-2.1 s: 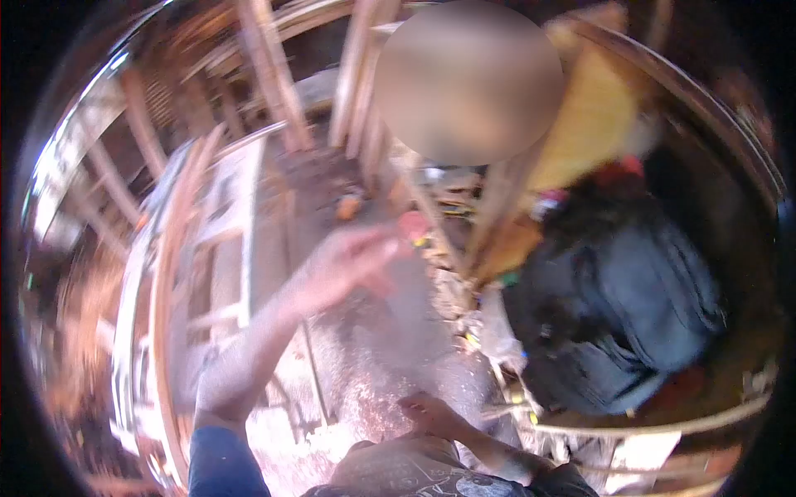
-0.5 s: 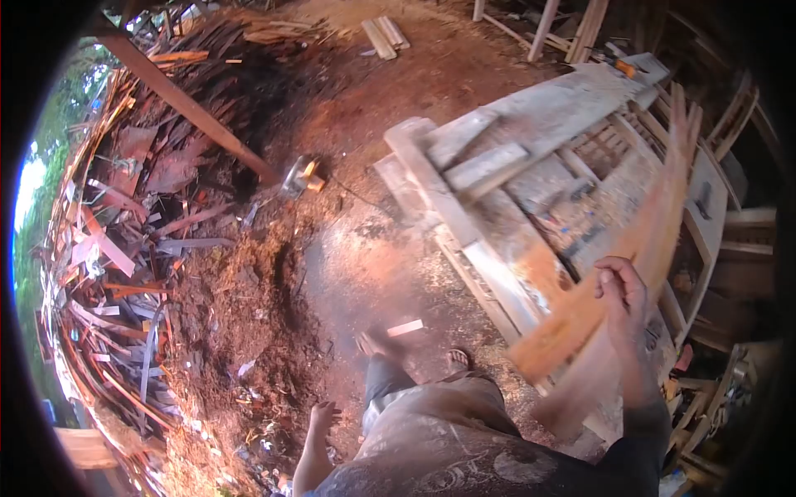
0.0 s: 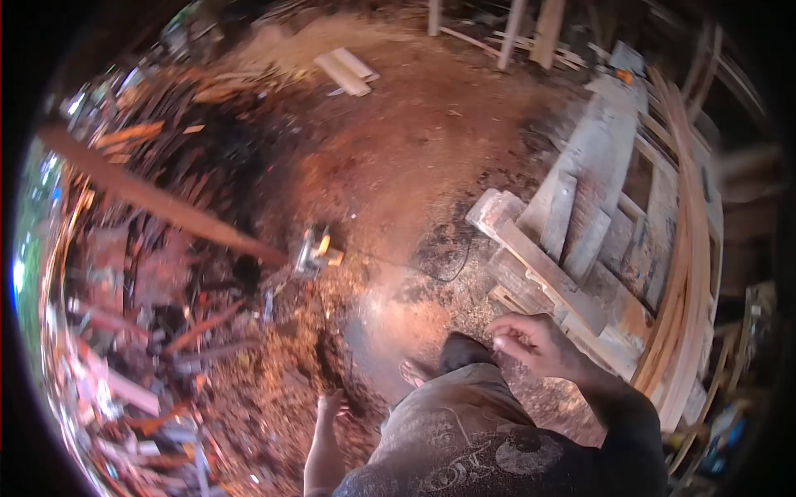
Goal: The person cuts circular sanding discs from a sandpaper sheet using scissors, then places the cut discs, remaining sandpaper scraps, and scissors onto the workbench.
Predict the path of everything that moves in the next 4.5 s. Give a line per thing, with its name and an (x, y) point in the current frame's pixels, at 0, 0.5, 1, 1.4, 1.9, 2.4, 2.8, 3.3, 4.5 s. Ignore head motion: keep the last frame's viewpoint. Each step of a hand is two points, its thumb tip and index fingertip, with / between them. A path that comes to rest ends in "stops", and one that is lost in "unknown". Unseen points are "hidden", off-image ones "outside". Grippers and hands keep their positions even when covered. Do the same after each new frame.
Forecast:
scalloped printed sandpaper sheet: (612, 96) (612, 96) (612, 96) (612, 96) (612, 96) (612, 96) (612, 96) (623, 103) (608, 113)
left hand: (341, 390)/(341, 391) (335, 260)/(339, 265) (346, 195)/(342, 203) (421, 103)/(419, 107) (497, 91)/(493, 98) (590, 87)/(585, 95) (595, 98)/(590, 98) (613, 85)/(611, 92) (591, 93)/(586, 100)
right hand: (498, 339)/(491, 330) (440, 172)/(446, 180) (472, 123)/(477, 138) (515, 75)/(517, 78) (598, 100)/(597, 105) (609, 109)/(609, 111) (623, 123)/(622, 124) (631, 116)/(625, 118) (639, 264)/(638, 277)

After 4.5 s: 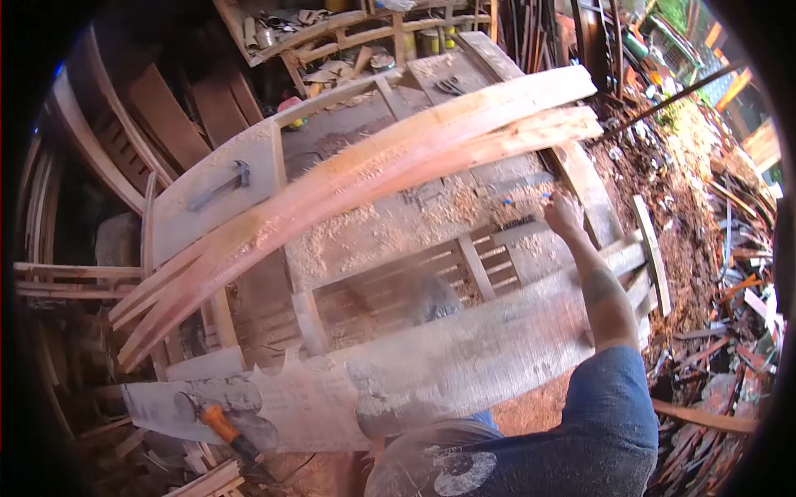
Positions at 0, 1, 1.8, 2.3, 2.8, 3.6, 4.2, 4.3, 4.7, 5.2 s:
large black-handled scissors: (449, 86) (449, 86) (436, 91) (436, 50) (343, 380) (402, 448) (410, 473) (412, 465) (396, 450) (315, 468)
scalloped printed sandpaper sheet: (308, 404) (307, 411) (319, 408) (315, 407) (305, 409) (326, 405) (325, 413) (326, 404) (298, 375) (235, 385)
left hand: (347, 451)/(357, 446) (344, 450)/(352, 448) (349, 446)/(356, 448) (348, 446)/(359, 453) (281, 440)/(269, 442) (315, 457)/(311, 449) (321, 458)/(329, 446) (320, 450)/(329, 439) (285, 435)/(286, 417) (271, 465)/(251, 454)
right hand: (549, 205)/(552, 197) (433, 95)/(441, 93) (443, 103)/(448, 99) (430, 57)/(434, 50) (374, 368)/(373, 366) (419, 459)/(418, 449) (433, 487)/(440, 475) (435, 479)/(441, 468) (420, 466)/(417, 451) (365, 494)/(340, 458)

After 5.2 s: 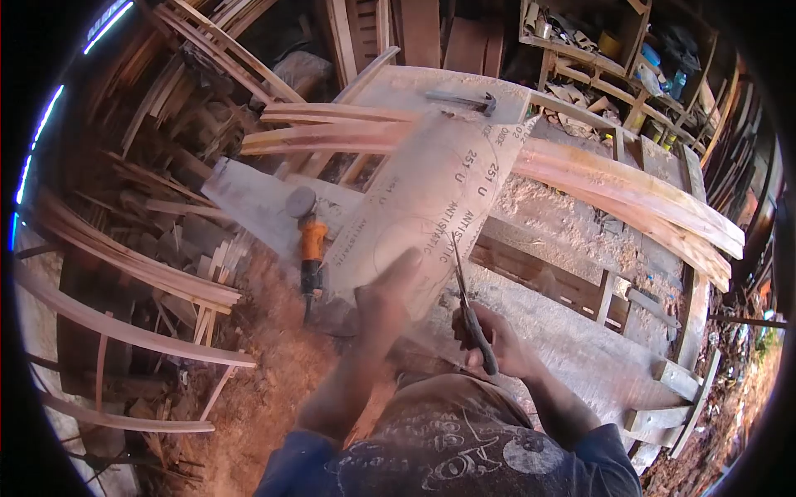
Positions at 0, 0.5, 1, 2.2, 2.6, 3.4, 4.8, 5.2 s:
large black-handled scissors: (465, 302) (437, 301) (421, 300) (437, 298) (440, 303) (440, 309) (420, 310) (417, 313)
scalloped printed sandpaper sheet: (429, 205) (388, 213) (371, 219) (392, 219) (392, 222) (398, 231) (383, 250) (381, 253)
left hand: (412, 275)/(413, 249) (381, 268)/(379, 250) (368, 272)/(360, 251) (386, 275)/(374, 251) (392, 285)/(375, 253) (387, 296)/(377, 262) (366, 306)/(359, 259) (360, 313)/(352, 256)
right hand: (461, 365)/(456, 326) (436, 363)/(433, 329) (436, 367)/(427, 336) (436, 368)/(426, 335) (455, 371)/(438, 346) (472, 381)/(438, 353) (458, 374)/(428, 353) (450, 375)/(432, 357)

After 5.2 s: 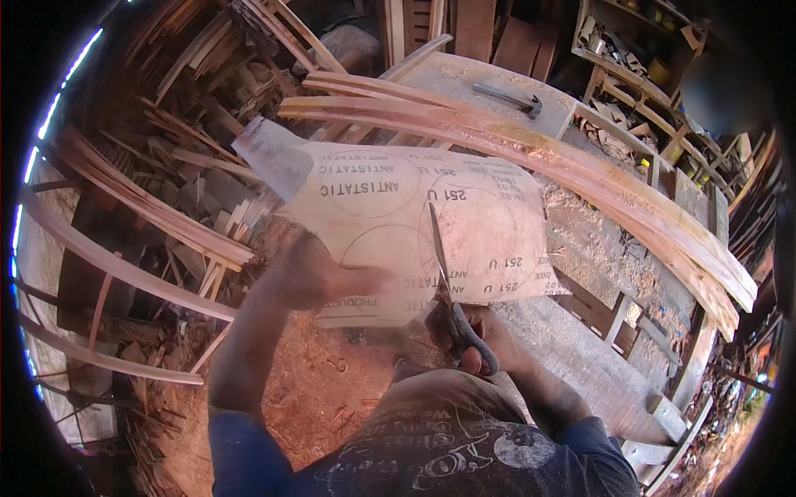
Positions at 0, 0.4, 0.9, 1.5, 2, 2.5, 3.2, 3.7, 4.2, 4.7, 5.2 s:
large black-handled scissors: (446, 293) (446, 299) (443, 305) (442, 308) (442, 311) (440, 314) (435, 321) (452, 286) (422, 288) stops
scalloped printed sandpaper sheet: (420, 226) (422, 235) (422, 229) (427, 229) (435, 236) (440, 241) (447, 246) (465, 223) (456, 231) (466, 233) (469, 246)
round sandpaper disc: hidden hidden hidden hidden (385, 303) (382, 311) (376, 317) (404, 256) (374, 257) (379, 252) (385, 258)
left hand: (388, 283)/(389, 224) (385, 295)/(395, 230) (379, 302)/(392, 235) (372, 307)/(388, 244) (374, 318)/(396, 258) (371, 325)/(391, 279) (362, 331)/(369, 292) (262, 219)/(331, 212) (373, 254)/(373, 241) (382, 253)/(382, 236) (392, 258)/(397, 245)
right hand: (473, 362)/(450, 342) (482, 366)/(453, 345) (475, 369)/(453, 352) (475, 373)/(452, 347) (467, 370)/(452, 346) (467, 377)/(440, 344) (466, 379)/(449, 350) (464, 347)/(444, 329) (425, 344)/(415, 326) (428, 353)/(423, 326) (440, 353)/(418, 322)

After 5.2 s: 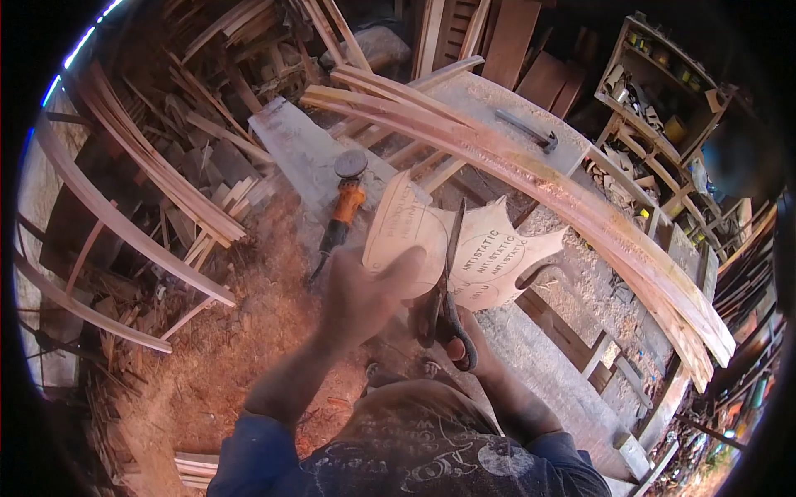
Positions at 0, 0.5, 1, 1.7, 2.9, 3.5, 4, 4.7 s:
scalloped printed sandpaper sheet: (490, 256) (488, 259) (492, 276) (485, 294) (488, 314) (489, 294) (488, 330) (496, 331)
round sandpaper disc: (409, 253) (412, 255) (411, 257) (411, 265) (410, 274) (412, 257) (410, 260) (413, 264)
left hand: (417, 254)/(422, 243) (419, 254)/(423, 244) (418, 259)/(423, 245) (418, 272)/(419, 244) (416, 288)/(419, 258) (423, 269)/(426, 252) (424, 263)/(430, 250) (428, 270)/(433, 257)
right hand: (452, 350)/(424, 322) (422, 346)/(415, 313) (439, 351)/(427, 328) (461, 356)/(441, 330) (473, 363)/(450, 339) (447, 345)/(432, 312) (449, 356)/(438, 331) (455, 361)/(442, 337)

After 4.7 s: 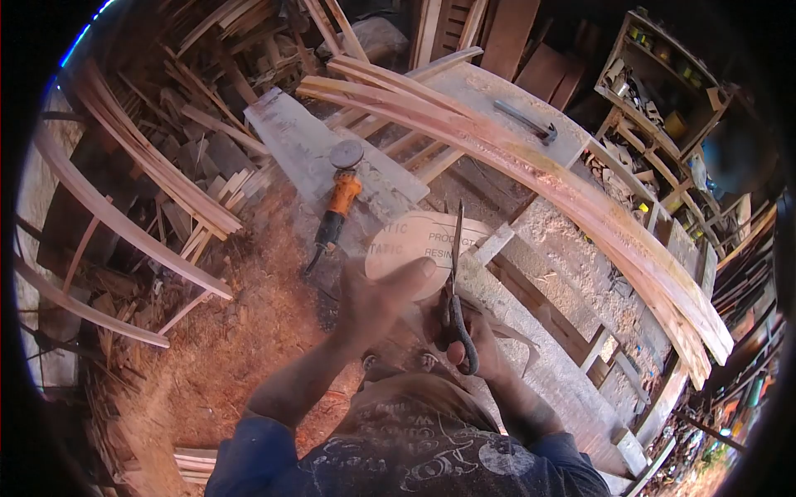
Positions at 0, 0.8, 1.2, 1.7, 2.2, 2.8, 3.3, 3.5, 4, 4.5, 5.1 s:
large black-handled scissors: (451, 292) (459, 293) (455, 293) (454, 295) (464, 298) (465, 299) (461, 300) (463, 300) (472, 302) (476, 305) (475, 316)
scalloped printed sandpaper sheet: (495, 326) (497, 324) (494, 306) (495, 308) (504, 316) (503, 312) (502, 306) (505, 308) (509, 312) (523, 325) (523, 325)
round sandpaper disc: (409, 256) (418, 263) (414, 262) (417, 263) (424, 270) (424, 275) (420, 276) (423, 278) (429, 280) (434, 283) (436, 293)
left hand: (425, 262)/(430, 249) (425, 275)/(433, 257) (426, 270)/(432, 259) (427, 259)/(430, 255) (435, 269)/(434, 262) (433, 278)/(430, 272) (429, 280)/(422, 271) (432, 284)/(422, 272) (440, 289)/(438, 276) (445, 293)/(443, 279) (443, 303)/(445, 293)
right hand: (453, 357)/(439, 331) (466, 356)/(445, 326) (459, 350)/(444, 335) (453, 352)/(444, 329) (459, 360)/(446, 333) (463, 364)/(454, 336) (469, 359)/(453, 336) (475, 364)/(456, 333) (481, 362)/(461, 334) (492, 365)/(471, 347) (479, 373)/(461, 345)

